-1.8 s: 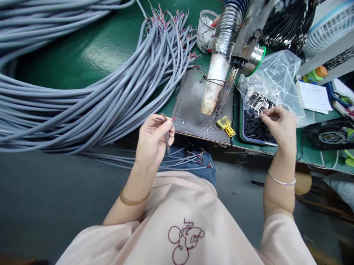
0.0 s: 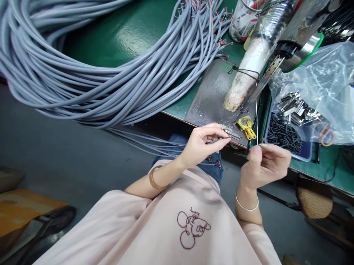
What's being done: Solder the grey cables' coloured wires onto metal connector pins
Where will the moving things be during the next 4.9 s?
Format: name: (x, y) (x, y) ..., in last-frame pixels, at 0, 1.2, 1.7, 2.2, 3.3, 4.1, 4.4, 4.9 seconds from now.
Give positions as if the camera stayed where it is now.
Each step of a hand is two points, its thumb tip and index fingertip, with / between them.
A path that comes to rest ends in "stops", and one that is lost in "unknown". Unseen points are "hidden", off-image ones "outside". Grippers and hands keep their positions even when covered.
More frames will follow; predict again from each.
grey cable with coloured wires: (215, 138) (216, 141) (214, 133) (214, 135) (216, 131) stops
metal pin connector: (233, 135) (230, 147) (245, 137) (237, 135) (232, 123) (234, 121) stops
thin silver solder wire: (257, 124) (256, 117) (262, 117) (260, 117) (239, 131) (237, 127) stops
left hand: (231, 142)/(228, 141) (231, 148)/(227, 146) (228, 133)/(220, 133) (230, 137)/(223, 137) (230, 128)/(224, 130) (229, 124)/(225, 128) (227, 127)/(224, 129) (228, 127)/(227, 130)
right hand: (253, 144)/(258, 144) (229, 149)/(234, 151) (252, 138)/(258, 146) (243, 138)/(247, 142) (237, 136)/(238, 139) (234, 132)/(235, 135) (233, 135)/(234, 138) (234, 131)/(237, 134)

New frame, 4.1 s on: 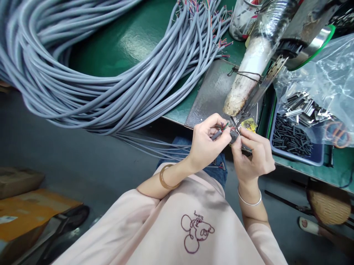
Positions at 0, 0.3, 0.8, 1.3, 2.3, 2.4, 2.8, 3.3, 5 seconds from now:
grey cable with coloured wires: (217, 135) (217, 135) (217, 135) (216, 135) (217, 141) (217, 141) (220, 146) (217, 147) (191, 101)
metal pin connector: (235, 125) (234, 126) (236, 125) (234, 126) (238, 153) (234, 145) (232, 153) (232, 153) (229, 51)
thin silver solder wire: (239, 132) (238, 132) (239, 131) (237, 130) (257, 123) (273, 129) (256, 119) (263, 121) hidden
left hand: (231, 129)/(226, 133) (229, 131)/(225, 134) (229, 132)/(228, 135) (229, 133)/(225, 136) (229, 141)/(222, 139) (230, 144)/(221, 141) (232, 155)/(226, 149) (231, 157)/(229, 151) outside
right hand: (236, 137)/(237, 140) (235, 139)/(236, 144) (236, 136)/(238, 139) (233, 138)/(234, 143) (250, 161)/(250, 164) (286, 164)/(278, 160) (236, 149)/(236, 151) (241, 153)/(240, 143) unknown

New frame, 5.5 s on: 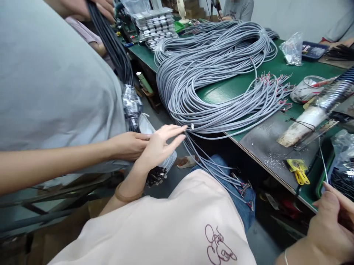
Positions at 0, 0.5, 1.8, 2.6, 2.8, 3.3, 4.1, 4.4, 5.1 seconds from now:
thin silver solder wire: hidden (328, 167) (305, 172) (315, 167) (312, 166) (305, 159) (306, 161) (305, 157) (286, 165)
black cable with small metal plug: (187, 128) (213, 139) (255, 178) (260, 176) (260, 175) (265, 175) (275, 167) (275, 163) (280, 160)
left hand: (183, 135)/(187, 125) (217, 149)/(217, 141) (266, 176)/(260, 178) (269, 179)/(270, 182) (268, 178)/(268, 181) (252, 168)/(249, 174) (235, 169)/(233, 156) (234, 151)/(232, 165) (240, 149)/(236, 166)

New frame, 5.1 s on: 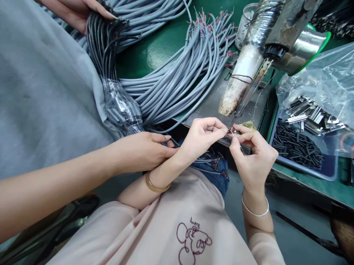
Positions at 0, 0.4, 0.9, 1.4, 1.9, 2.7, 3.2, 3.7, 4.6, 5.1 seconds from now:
thin silver solder wire: (235, 134) (232, 134) (232, 134) (231, 136) (264, 125) (314, 164) (296, 145) (280, 135) (249, 123) (246, 123)
black cable with small metal plug: (225, 132) (225, 132) (225, 132) (223, 134) (186, 132) hidden hidden hidden hidden hidden
grey cable with coloured wires: hidden hidden hidden hidden hidden (204, 70) (209, 10) (205, 144) (208, 143) (212, 150)
left hand: (174, 136)/(178, 159) (174, 134)/(176, 152) (204, 164)/(202, 161) (198, 129)/(200, 143) (189, 144)/(193, 133) (211, 86)/(212, 86) (210, 39)/(219, 35) (216, 146)/(225, 146) (217, 142)/(217, 150) (219, 151)/(217, 157)
right hand: (233, 139)/(235, 144) (234, 139)/(234, 142) (233, 140)/(233, 143) (232, 143)/(232, 146) (247, 161)/(251, 167) (326, 192)/(320, 191) (311, 169)/(312, 162) (286, 166)/(278, 158) (224, 148)/(221, 150) (225, 145)/(223, 141)

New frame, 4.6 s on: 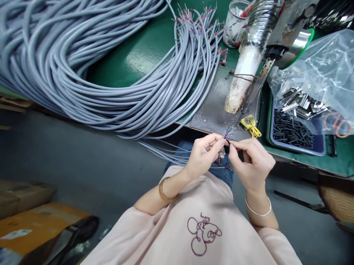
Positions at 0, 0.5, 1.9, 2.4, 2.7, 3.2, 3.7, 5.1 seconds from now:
thin silver solder wire: (256, 118) (252, 118) (257, 120) (282, 127) (306, 103) (273, 97) (285, 119) (242, 130)
grey cable with coloured wires: (219, 142) (224, 147) (222, 148) (256, 187) (233, 180) (206, 146) (222, 142) (222, 132)
metal pin connector: hidden hidden hidden hidden hidden (289, 102) (285, 147) (235, 124)
left hand: (229, 140)/(228, 147) (233, 147)/(229, 153) (234, 150)/(229, 149) (258, 189)/(264, 195) (244, 185)/(240, 186) (217, 141)/(214, 143) (236, 140)/(227, 141) (237, 128)/(228, 133)
right hand: (235, 144)/(233, 146) (235, 141)/(231, 137) (235, 149)/(233, 148) (290, 150)/(293, 143) (333, 115)/(343, 118) (286, 112)/(287, 116) (292, 145)/(307, 152) (241, 136)/(242, 139)

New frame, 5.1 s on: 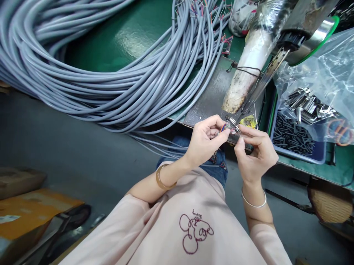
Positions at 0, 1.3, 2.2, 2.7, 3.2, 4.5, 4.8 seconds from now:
thin silver solder wire: (240, 132) (238, 130) (252, 120) (259, 124) (260, 125) (261, 120) (257, 122)
grey cable with coloured wires: (218, 133) (219, 134) (218, 135) (222, 141) (219, 144) (217, 155) (213, 156)
metal pin connector: (233, 124) (233, 125) (233, 128) (246, 141) (235, 151) (235, 162) (236, 152)
left hand: (235, 130)/(224, 135) (232, 130)/(227, 135) (232, 134)/(225, 138) (233, 145)/(231, 139) (237, 152)/(227, 147) (237, 159)/(232, 159) (235, 160)/(230, 160)
right hand: (239, 139)/(239, 142) (237, 137)/(238, 140) (236, 141)/(238, 144) (243, 145)/(249, 151) (249, 149)/(247, 142) (247, 147)/(242, 140) (237, 153)/(233, 141)

